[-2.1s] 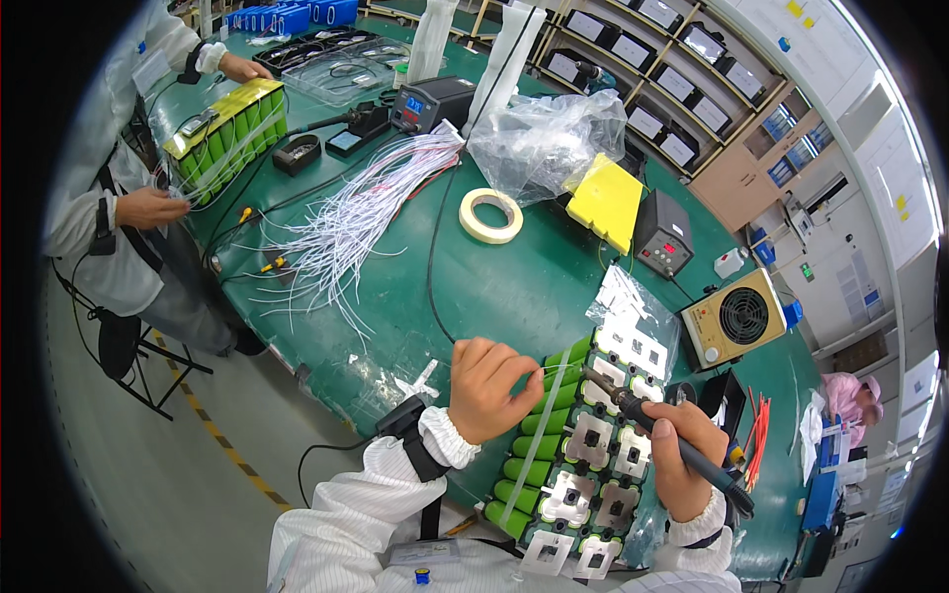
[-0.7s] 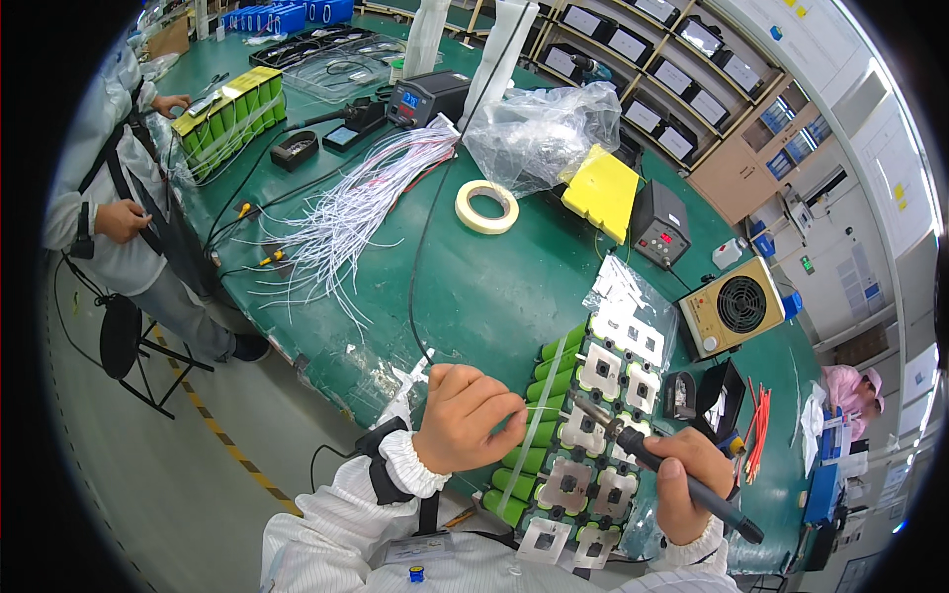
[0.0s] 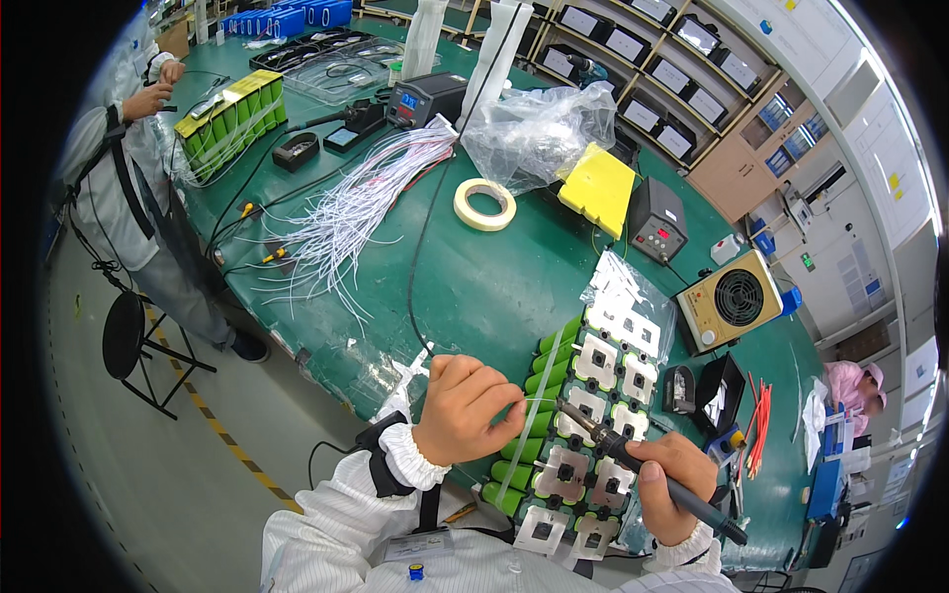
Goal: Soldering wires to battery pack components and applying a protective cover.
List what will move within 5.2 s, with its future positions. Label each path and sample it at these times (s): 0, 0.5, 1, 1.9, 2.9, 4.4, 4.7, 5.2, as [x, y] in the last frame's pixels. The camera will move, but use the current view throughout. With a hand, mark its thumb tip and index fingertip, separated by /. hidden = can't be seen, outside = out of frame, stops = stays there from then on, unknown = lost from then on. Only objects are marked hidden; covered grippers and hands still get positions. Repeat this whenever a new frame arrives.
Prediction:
soldering iron: [647, 468] [646, 470] [645, 470] [652, 479] [624, 529] [647, 529] [679, 551] outside
solder wire in black sleeve: [421, 237] [423, 237] [425, 239] [418, 260] [387, 275] [355, 278] [435, 305] [437, 296]
left hand: [512, 400]/[513, 402] [518, 402]/[518, 402] [524, 403]/[525, 403] [482, 450]/[489, 445] [489, 469]/[495, 467] [435, 498]/[445, 499] [499, 563]/[512, 567] [526, 556]/[545, 557]
right hand: [638, 465]/[633, 448] [637, 469]/[632, 449] [638, 467]/[632, 450] [655, 482]/[648, 465] [624, 530]/[616, 515] [646, 539]/[644, 515] [684, 568]/[683, 544] outside

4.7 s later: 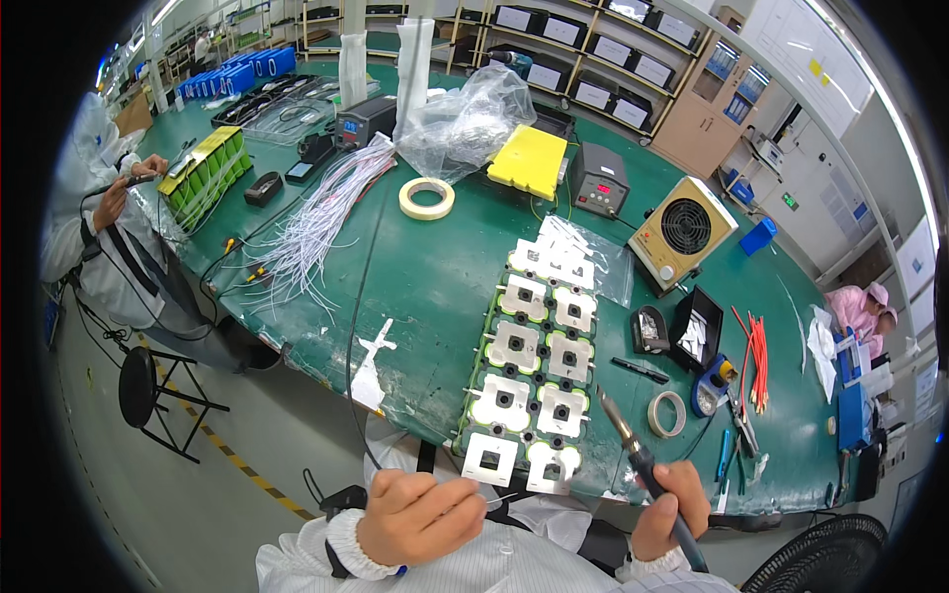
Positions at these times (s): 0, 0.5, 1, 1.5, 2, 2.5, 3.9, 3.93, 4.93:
soldering iron: [652, 477] [605, 560] [607, 558] [601, 557] [598, 558] [592, 559] [595, 560] [595, 560] [552, 551]
solder wire in black sleeve: [363, 267] [357, 255] [387, 254] [369, 261] [382, 268] [387, 270] [387, 276] [394, 278] [307, 283]
left hand: [462, 506]/[470, 505] [494, 502]/[508, 496] [498, 492]/[509, 489] [497, 499]/[513, 492] [498, 498]/[517, 492] [506, 494]/[523, 489] [502, 495]/[512, 486] [493, 494]/[504, 486] [436, 484]/[436, 479]
right hand: [661, 496]/[657, 470] [597, 571]/[603, 556] [599, 573]/[604, 558] [597, 569]/[602, 557] [594, 571]/[600, 558] [576, 580]/[590, 560] [584, 576]/[598, 560] [585, 576]/[599, 561] [552, 565]/[553, 549]

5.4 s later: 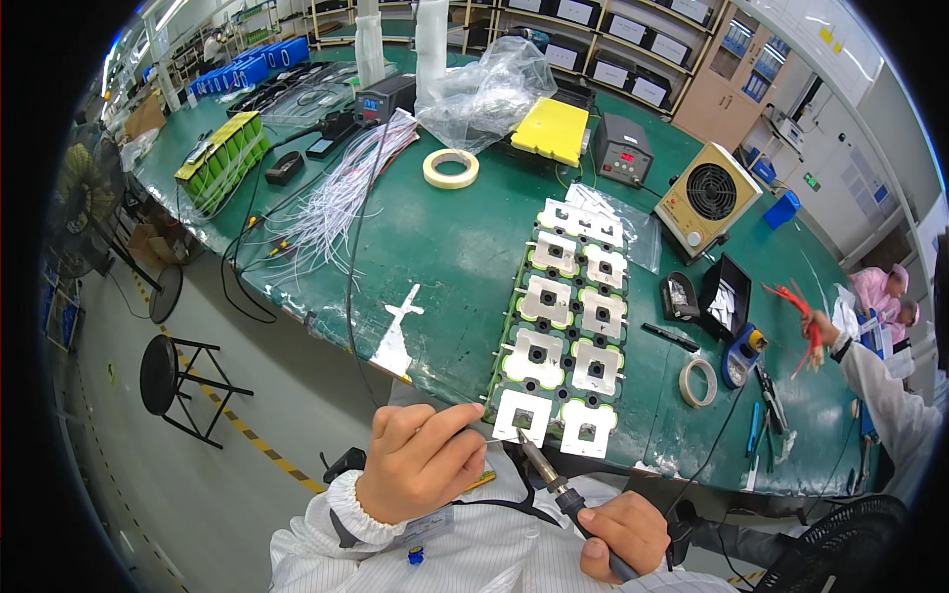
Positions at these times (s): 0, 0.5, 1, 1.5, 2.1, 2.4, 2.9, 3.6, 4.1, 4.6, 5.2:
soldering iron: [584, 517] [582, 519] [584, 516] [583, 517] [582, 516] [584, 514] [690, 461] [770, 381] [760, 366] [769, 360] [769, 360]
solder wire in black sleeve: [354, 245] [369, 239] [375, 238] [369, 237] [369, 238] [378, 238] [370, 214] [405, 173] [405, 89] [398, 138] [393, 131]
left hand: [464, 450]/[469, 446] [473, 446]/[478, 442] [483, 448]/[486, 441] [488, 448]/[491, 440] [478, 444]/[484, 437] [471, 444]/[482, 438] [432, 393]/[436, 387] [424, 320]/[414, 320] [449, 181]/[450, 191] [502, 190]/[489, 176] [490, 202]/[479, 184]
right hand: [577, 537]/[587, 518] [580, 534]/[587, 516] [582, 534]/[586, 517] [583, 533]/[587, 516] [575, 541]/[588, 519] [579, 543]/[590, 517] [680, 479]/[679, 458] [763, 376]/[757, 369] [742, 362]/[743, 360] [673, 441]/[684, 433] [652, 446]/[657, 436]

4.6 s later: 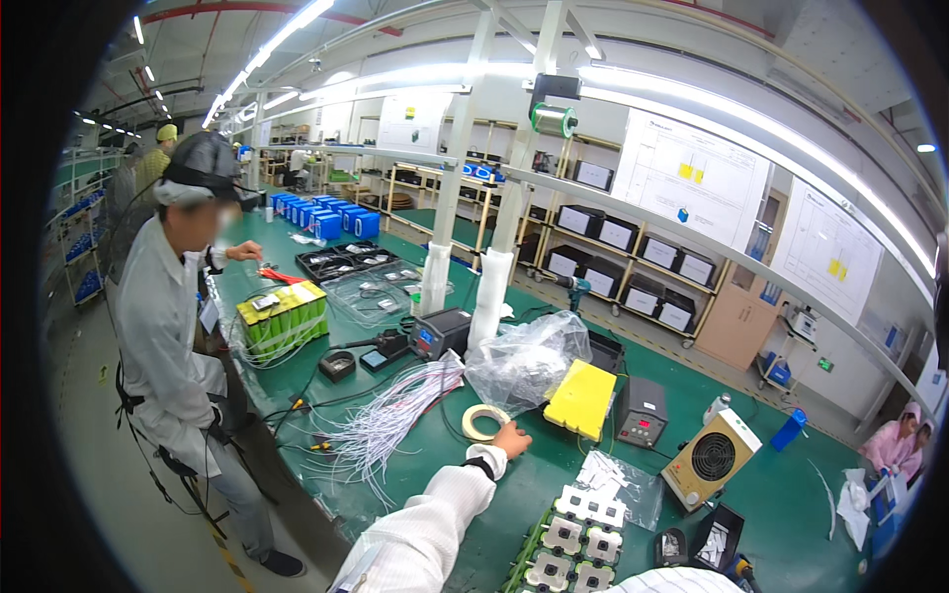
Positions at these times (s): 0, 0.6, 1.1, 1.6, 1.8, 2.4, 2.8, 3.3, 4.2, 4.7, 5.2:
solder wire in black sleeve: [443, 371] [442, 372] [443, 385] [454, 373] [458, 369] [472, 355] [469, 354] [468, 358] hidden hidden hidden
yellow insulating sheet: [581, 397] [581, 397] [581, 397] [581, 397] [581, 397] [581, 397] [581, 397] [582, 398] [648, 452] [611, 546] [666, 491]
left hand: [527, 439]/[517, 422] [515, 456]/[508, 436] [484, 454]/[477, 450] [511, 411]/[499, 413] [509, 434]/[505, 429] [493, 425]/[484, 423] [508, 426]/[499, 422] [548, 424]/[549, 421] [507, 512]/[514, 509] outside/[537, 561] [619, 480]/[630, 430]
right hand: outside outside outside outside outside outside outside outside outside/[659, 579] [664, 569]/[671, 535] [743, 528]/[751, 478]

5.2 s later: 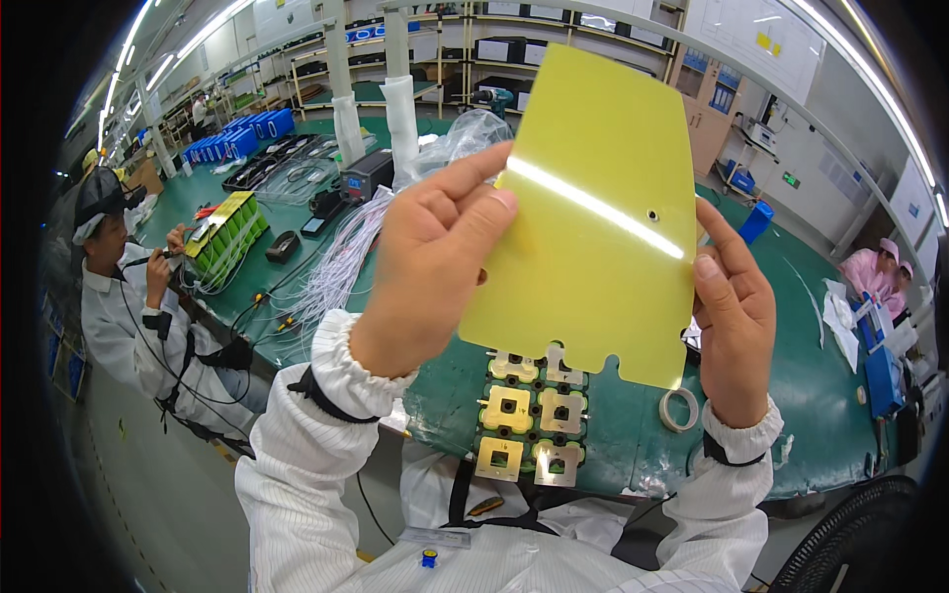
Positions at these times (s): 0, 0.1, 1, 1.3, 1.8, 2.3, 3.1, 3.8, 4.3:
yellow insulating sheet: [590, 222] [587, 209] [594, 206] [541, 353] [534, 371] stops
left hand: [505, 192]/[515, 150] [496, 180]/[505, 140] [506, 219]/[502, 165] [487, 395]/[475, 343] [477, 397]/[470, 359] [475, 450]/[488, 427] [475, 446]/[490, 420] [479, 445]/[491, 426] [492, 442]/[505, 422]
right hand: [700, 261]/[696, 209] [712, 255]/[709, 202] [671, 331]/[685, 262] [591, 444]/[603, 398] [581, 452]/[593, 419] [586, 451]/[580, 430] [577, 457]/[574, 433] [591, 461]/[587, 434] [604, 456]/[599, 428]

